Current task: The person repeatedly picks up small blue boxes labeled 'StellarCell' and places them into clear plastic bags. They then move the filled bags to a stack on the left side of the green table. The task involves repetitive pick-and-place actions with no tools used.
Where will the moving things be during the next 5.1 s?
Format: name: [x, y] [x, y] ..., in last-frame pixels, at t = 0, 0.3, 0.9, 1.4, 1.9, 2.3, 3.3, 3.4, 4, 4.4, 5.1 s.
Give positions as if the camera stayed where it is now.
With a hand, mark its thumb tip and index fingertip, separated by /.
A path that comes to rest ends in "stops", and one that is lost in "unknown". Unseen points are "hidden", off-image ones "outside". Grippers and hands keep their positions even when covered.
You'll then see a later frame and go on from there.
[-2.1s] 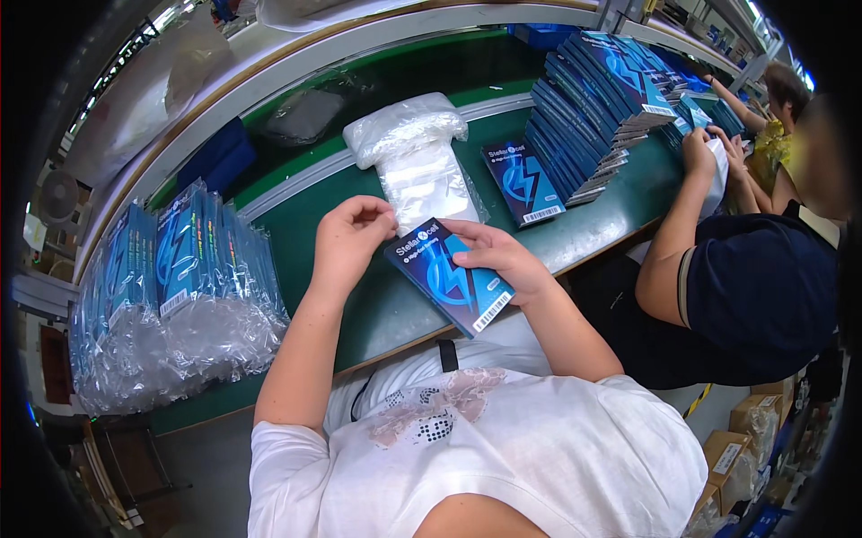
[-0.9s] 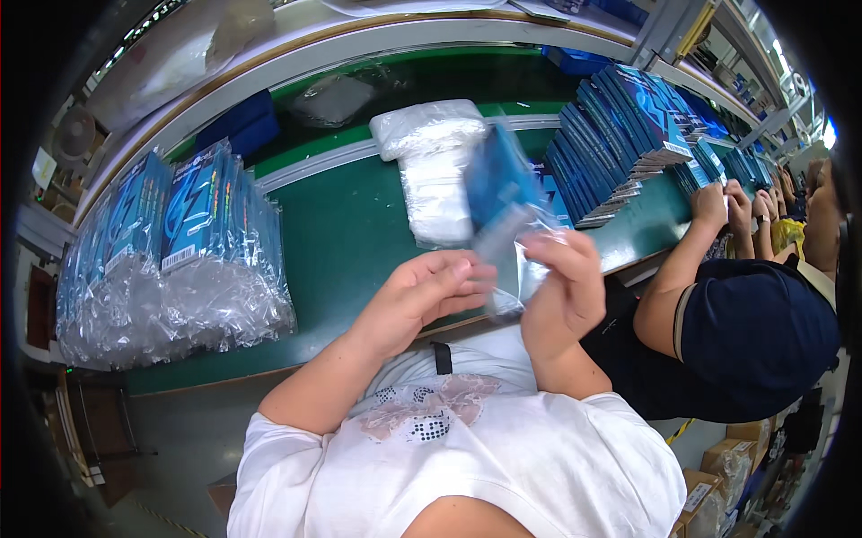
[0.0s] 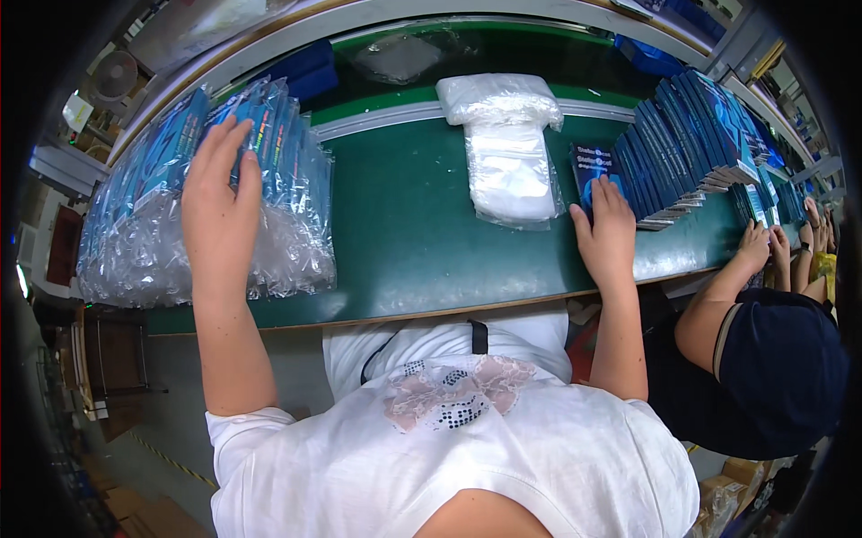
blue StellarCell box: [598, 186] [588, 206] [610, 247] [516, 267] [522, 262] [515, 238] [480, 250] [452, 259] [587, 272] [310, 106] [219, 142]
blue StellarCell box: [594, 167] [594, 167] [594, 167] [594, 167] [594, 167] [594, 167] [594, 167] [594, 167] [594, 167] [594, 167] [587, 244]
clear plastic bag: [512, 172] [512, 172] [513, 172] [514, 171] [513, 168] [513, 164] [469, 219] [443, 231] [553, 272] [299, 143] [219, 172]
left hand: [246, 154]/[241, 121] [357, 177]/[357, 134] [483, 207]/[494, 201] [482, 193]/[490, 184] [477, 185]/[480, 182] [473, 178]/[473, 174] [459, 226]/[453, 211] [447, 237]/[450, 224] [472, 238]/[506, 238] [279, 201]/[253, 114] [422, 197]/[428, 180]
right hand: [579, 206]/[597, 182] [560, 221]/[605, 184] [622, 233]/[607, 200] [541, 248]/[508, 221] [545, 241]/[513, 219] [535, 224]/[509, 198] [499, 250]/[505, 261] [469, 263]/[476, 273] [527, 257]/[510, 257] [492, 353]/[463, 318] [560, 268]/[583, 232]

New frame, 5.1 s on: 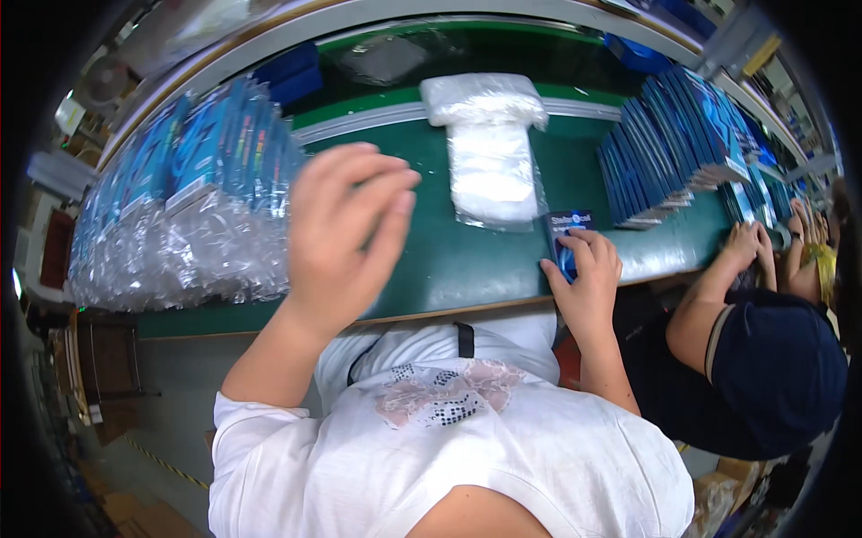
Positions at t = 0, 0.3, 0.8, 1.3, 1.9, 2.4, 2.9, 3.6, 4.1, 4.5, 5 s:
blue StellarCell box: [574, 245] [576, 247] [532, 266] [523, 228] [521, 227] [519, 213] [486, 162] [377, 102] [208, 125] [174, 146] [174, 146]
clear plastic bag: [494, 175] [496, 172] [503, 170] [494, 168] [492, 162] [512, 185] [472, 133] [379, 131] [210, 155] [197, 175] [197, 175]
left hand: [400, 199]/[406, 182] [461, 208]/[477, 199] [466, 198]/[484, 183] [468, 174]/[471, 162] [469, 173]/[468, 169] [488, 209]/[493, 168] [473, 161]/[479, 148] [360, 181]/[348, 88] [227, 137]/[205, 115] [178, 149]/[161, 129] [154, 202]/[147, 142]
right hand: [546, 269]/[569, 232] [563, 270]/[591, 231] [546, 251]/[525, 215] [528, 211]/[507, 182] [524, 214]/[504, 184] [542, 193]/[542, 200] [516, 230]/[546, 151] [462, 296]/[455, 234] [480, 256]/[469, 241] [523, 246]/[515, 234] [604, 226]/[677, 233]

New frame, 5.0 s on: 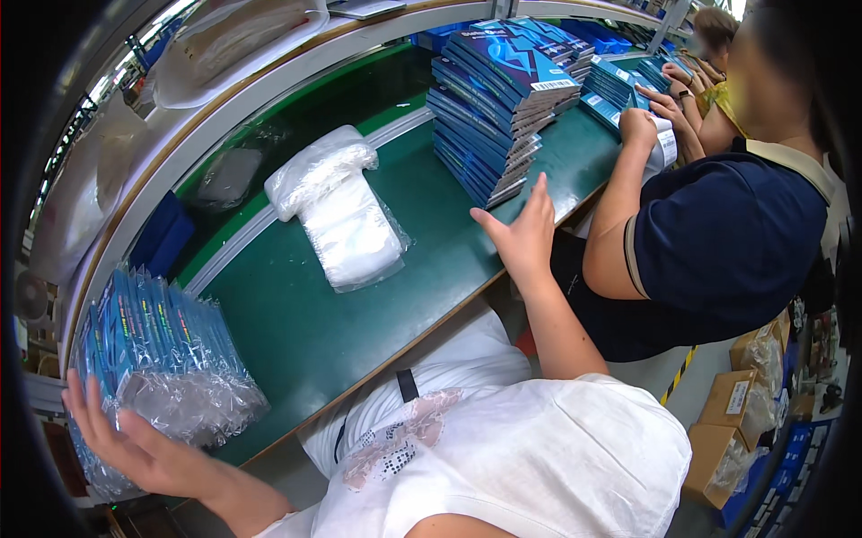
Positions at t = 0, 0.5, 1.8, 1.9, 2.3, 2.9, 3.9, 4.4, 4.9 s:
blue StellarCell box: [519, 58] [519, 58] outside [491, 24] [420, 265] [420, 256] [340, 233] [322, 278] [248, 327]
stack of blue boxes: [492, 121] [492, 127] [447, 144] stops
clear plastic bag: [354, 235] [354, 235] [356, 218] [348, 219] [342, 214] [350, 218] [326, 218] [318, 299] [253, 337]
left hand: [113, 411]/[87, 373] [352, 293]/[354, 270] [368, 248]/[367, 247] [364, 248]/[362, 249] [370, 244]/[369, 243] [347, 238]/[344, 228] [331, 272]/[348, 256] [290, 324]/[290, 281] [337, 295]/[333, 270]
right hand: [477, 214]/[549, 176] [481, 211]/[535, 169] [477, 2]/outside [480, 1]/outside [407, 263]/[387, 254] [400, 249]/[388, 229] [356, 287]/[342, 208] [316, 399]/[272, 369] [418, 73]/[455, 12]

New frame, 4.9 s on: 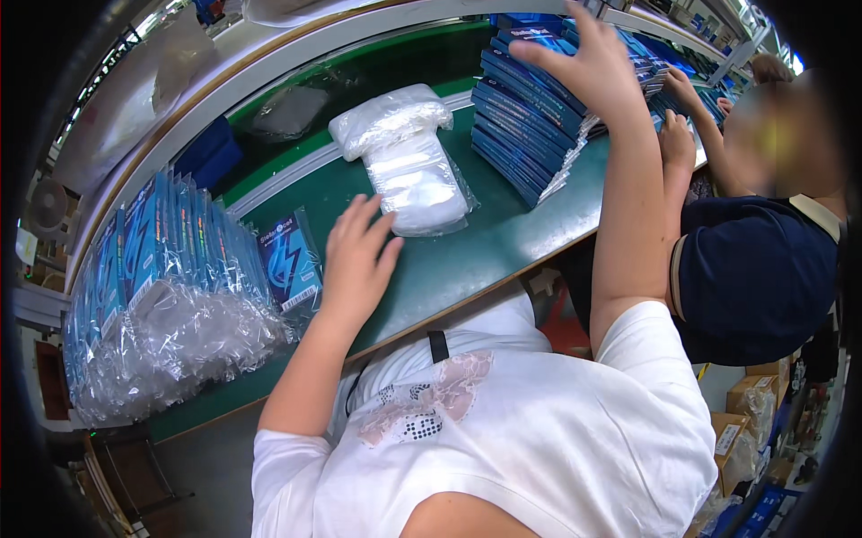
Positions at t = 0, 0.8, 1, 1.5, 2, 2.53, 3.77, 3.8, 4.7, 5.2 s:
blue StellarCell box: [552, 56] [429, 259] [423, 246] [434, 231] [391, 220] [411, 232] [289, 260] stops
blue StellarCell box: hidden [556, 72] [556, 72] [556, 72] [556, 72] [556, 72] [477, 215] [465, 227] [455, 252] [453, 255]
clear plastic bag: [418, 186] [425, 172] [421, 169] [427, 183] [381, 199] [405, 236] [293, 275] stops
clear plastic bag: hidden hidden hidden hidden hidden [424, 170] [425, 180] [428, 178] [411, 176] [392, 179]
left hand: [393, 242]/[393, 217] [393, 218]/[401, 201] [378, 219]/[386, 205] [401, 230]/[401, 211] [365, 212]/[380, 196] [351, 250]/[370, 227] [395, 213]/[401, 204] [394, 210]/[399, 202] [397, 223]/[398, 212] [384, 227]/[385, 214]
right hand: [522, 51]/[563, 7] [441, 240]/[410, 213] [432, 228]/[405, 206] [439, 218]/[446, 213] [423, 273]/[423, 187] [377, 318]/[351, 309] [471, 184]/[440, 189] [463, 197]/[436, 211] [457, 228]/[451, 206] [458, 236]/[451, 210]

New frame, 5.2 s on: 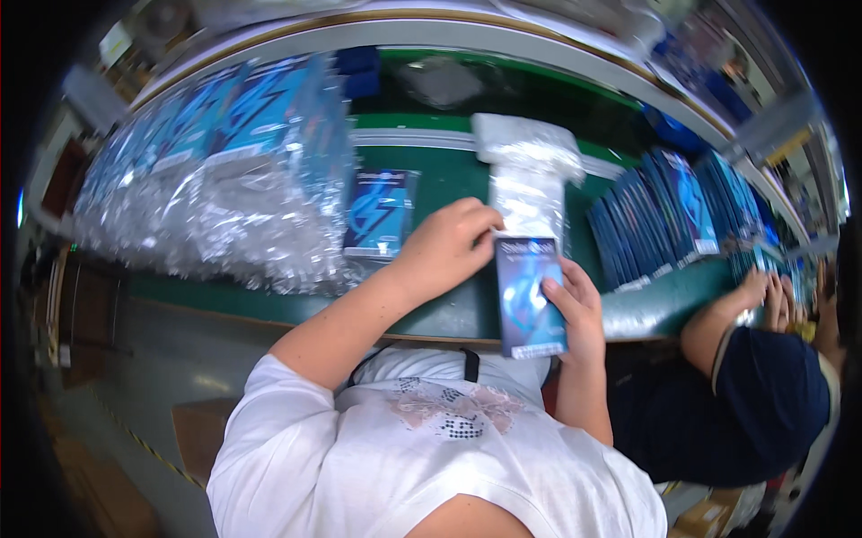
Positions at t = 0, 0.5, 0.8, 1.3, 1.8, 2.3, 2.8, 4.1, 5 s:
blue StellarCell box: [529, 296] [533, 280] [539, 280] [537, 260] [530, 195] [513, 262] [380, 198] [378, 206] [378, 206]
blue StellarCell box: [688, 202] [688, 202] [688, 202] [688, 202] [688, 202] [688, 202] [688, 202] [542, 294] [545, 266]
clear plastic bag: [527, 204] [514, 207] [512, 205] [529, 217] [525, 180] [508, 265] [379, 211] [382, 227] [382, 227]
left hand: [489, 238]/[496, 228] [489, 226]/[491, 214] [494, 230]/[497, 219] [516, 261]/[507, 240] [533, 250]/[546, 232] [500, 244]/[518, 230] [406, 244]/[378, 200] [523, 241]/[526, 234] [537, 235]/[520, 218]
right hand: [545, 283]/[546, 256] [547, 266]/[535, 239] [557, 265]/[552, 240] [569, 246]/[560, 250] [555, 255]/[582, 201] [465, 310]/[459, 282] [528, 281]/[524, 265] [554, 279]/[533, 243] [575, 251]/[567, 267]

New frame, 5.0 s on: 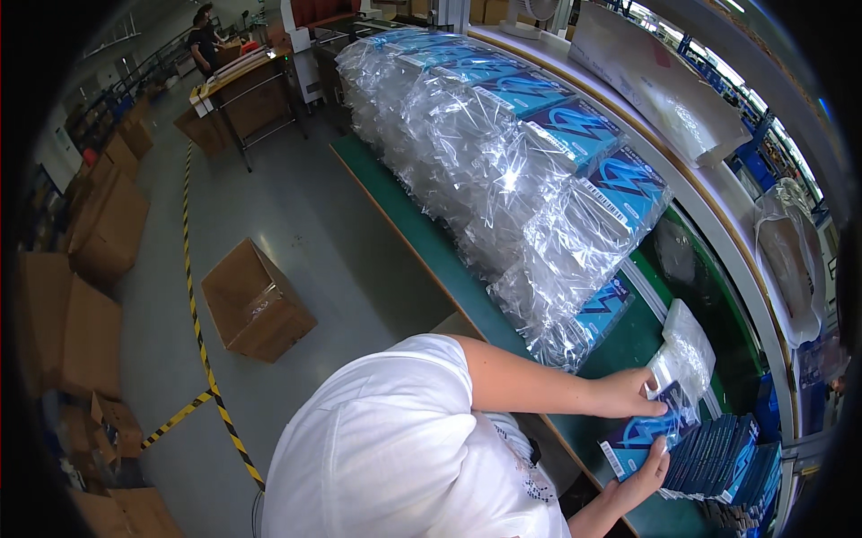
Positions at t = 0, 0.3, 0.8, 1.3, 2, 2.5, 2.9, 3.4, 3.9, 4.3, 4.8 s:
blue StellarCell box: [646, 433] [652, 398] [642, 441] [605, 299] stops
blue StellarCell box: [739, 457] [739, 457] [739, 457] [739, 457] [747, 440] [626, 465] [634, 442] [633, 430] [655, 395] [682, 459] [652, 312]
clear plastic bag: [665, 397] [665, 364] [628, 449] [597, 309] [592, 321] [592, 321] [592, 321] [592, 321] [592, 321] [592, 321] hidden
clear plastic bag: hidden hidden [661, 382] [661, 382] [657, 397] [658, 394] [664, 383] [661, 386] [671, 359] [670, 453] [646, 317]
left hand: [659, 410]/[653, 391] [658, 390]/[661, 383] [669, 412]/[662, 432] [589, 343]/[606, 303] [620, 398]/[635, 402] [626, 399]/[639, 398] [641, 399]/[645, 394] [631, 388]/[647, 387] [655, 382]/[662, 374] [660, 422]/[653, 427] [622, 345]/[652, 308]
right hand: [665, 439]/[651, 445] [626, 442]/[665, 419] [640, 446]/[649, 434] [636, 437]/[647, 420] [729, 444]/[761, 442] [656, 456]/[635, 432] [649, 436]/[650, 413] [644, 432]/[648, 420] [636, 430]/[661, 413] [708, 468]/[711, 456] [617, 426]/[638, 402]

